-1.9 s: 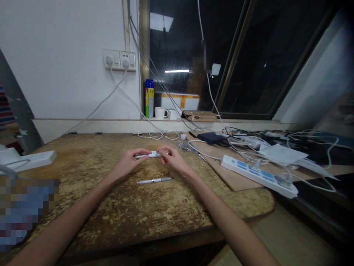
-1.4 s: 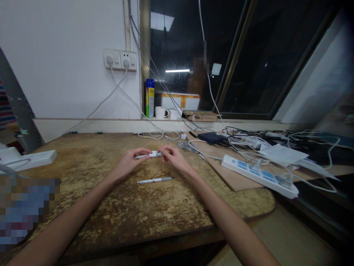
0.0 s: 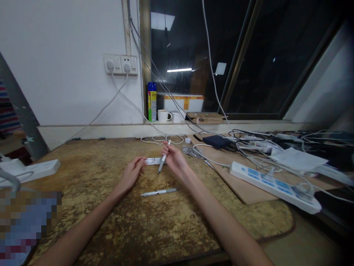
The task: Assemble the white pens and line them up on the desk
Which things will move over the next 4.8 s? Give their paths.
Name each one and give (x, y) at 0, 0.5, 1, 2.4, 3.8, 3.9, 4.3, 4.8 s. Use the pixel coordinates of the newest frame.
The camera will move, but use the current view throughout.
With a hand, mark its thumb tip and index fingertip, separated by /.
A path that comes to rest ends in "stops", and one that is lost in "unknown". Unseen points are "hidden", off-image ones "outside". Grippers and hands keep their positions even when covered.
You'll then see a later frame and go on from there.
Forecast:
white pen with grey grip: (164, 158) (170, 158) (172, 157) (173, 156) (154, 165) (154, 164) (156, 164) (155, 167)
left hand: (146, 160)/(148, 160) (147, 163)/(150, 165) (147, 164)/(151, 164) (147, 164)/(151, 164) (153, 165)/(153, 164) (152, 164)/(151, 165) (147, 161)/(146, 164) (147, 164)/(147, 167)
right hand: (167, 143)/(167, 143) (179, 142)/(177, 146) (181, 141)/(179, 145) (181, 140)/(178, 144) (152, 167)/(152, 166) (154, 166)/(153, 165) (164, 163)/(165, 169) (165, 167)/(169, 174)

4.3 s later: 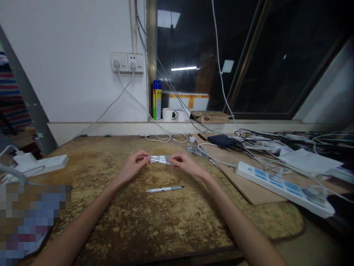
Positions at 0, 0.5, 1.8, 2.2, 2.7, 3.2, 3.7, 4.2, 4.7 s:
white pen with grey grip: (160, 161) (160, 163) (164, 184) stops
left hand: (152, 157)/(152, 160) (152, 161)/(152, 163) (155, 187)/(157, 186) (154, 190)/(155, 188) (149, 167)/(152, 165) (148, 167)/(152, 163) (156, 167)/(159, 164) (154, 166)/(158, 165) (155, 166)/(156, 170)
right hand: (169, 160)/(169, 166) (170, 164)/(174, 171) (175, 186)/(174, 185) (176, 187)/(174, 186) (176, 164)/(176, 163) (176, 166)/(173, 163) (168, 166)/(168, 164) (169, 167)/(164, 167) (167, 167)/(164, 165)

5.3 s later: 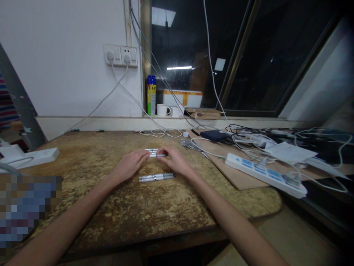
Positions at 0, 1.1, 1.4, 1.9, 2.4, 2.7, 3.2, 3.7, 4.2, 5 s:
white pen with grey grip: (153, 155) (152, 156) (152, 154) (150, 151) (148, 152) (147, 150) (145, 149) (144, 149) (146, 149) (147, 149)
left hand: (148, 157)/(151, 158) (148, 155)/(151, 163) (149, 154)/(155, 155) (145, 154)/(152, 151) (147, 155)/(154, 153) (143, 151)/(148, 148) (141, 151)/(145, 149) (142, 152)/(146, 150) stops
right hand: (157, 157)/(157, 157) (158, 157)/(158, 156) (159, 155)/(158, 153) (165, 149)/(162, 148) (161, 151)/(160, 157) (165, 147)/(164, 149) (167, 146)/(167, 145) (169, 143)/(167, 148) (170, 142)/(168, 151) (172, 141)/(169, 151)

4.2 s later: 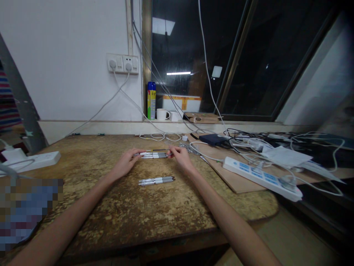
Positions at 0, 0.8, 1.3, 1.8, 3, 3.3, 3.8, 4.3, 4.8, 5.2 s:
right hand: (170, 146)/(167, 155) (171, 145)/(169, 155) (163, 151)/(162, 152) (161, 152)/(160, 155) (160, 153)/(159, 160) (159, 156)/(159, 157) (159, 155)/(159, 162) stops

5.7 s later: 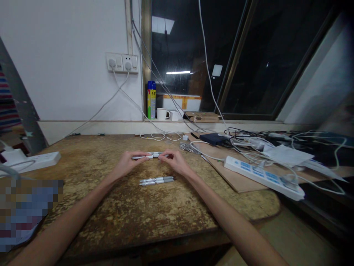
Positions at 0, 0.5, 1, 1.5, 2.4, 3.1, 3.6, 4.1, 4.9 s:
white pen with grey grip: (152, 155) (150, 155) (151, 155) (148, 152) (151, 155) (151, 156) (152, 156) (152, 156) (161, 152)
right hand: (159, 157)/(159, 160) (160, 156)/(158, 154) (159, 156)/(158, 157) (166, 151)/(164, 148) (158, 155)/(157, 154) (158, 155)/(155, 154) (159, 154)/(156, 154) (159, 154)/(155, 156) (167, 143)/(164, 144)

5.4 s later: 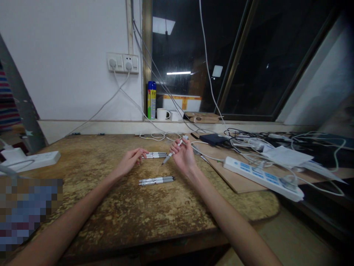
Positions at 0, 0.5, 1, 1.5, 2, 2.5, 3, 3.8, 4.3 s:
white pen with grey grip: (173, 151) (174, 150) (175, 149) (175, 150) (175, 150) (174, 148) (152, 161) (155, 173) (156, 176)
left hand: (144, 150)/(149, 154) (146, 153)/(149, 158) (147, 154)/(150, 159) (147, 154)/(150, 160) (148, 156)/(150, 161) (148, 154)/(152, 156) (151, 159)/(152, 160) (147, 177)/(148, 176) (147, 177)/(149, 177)
right hand: (182, 137)/(181, 144) (185, 136)/(181, 141) (186, 135)/(182, 140) (186, 135)/(181, 139) (186, 135)/(181, 138) (179, 138)/(178, 139) (157, 158)/(155, 159) (163, 175)/(164, 177) (165, 175)/(164, 177)

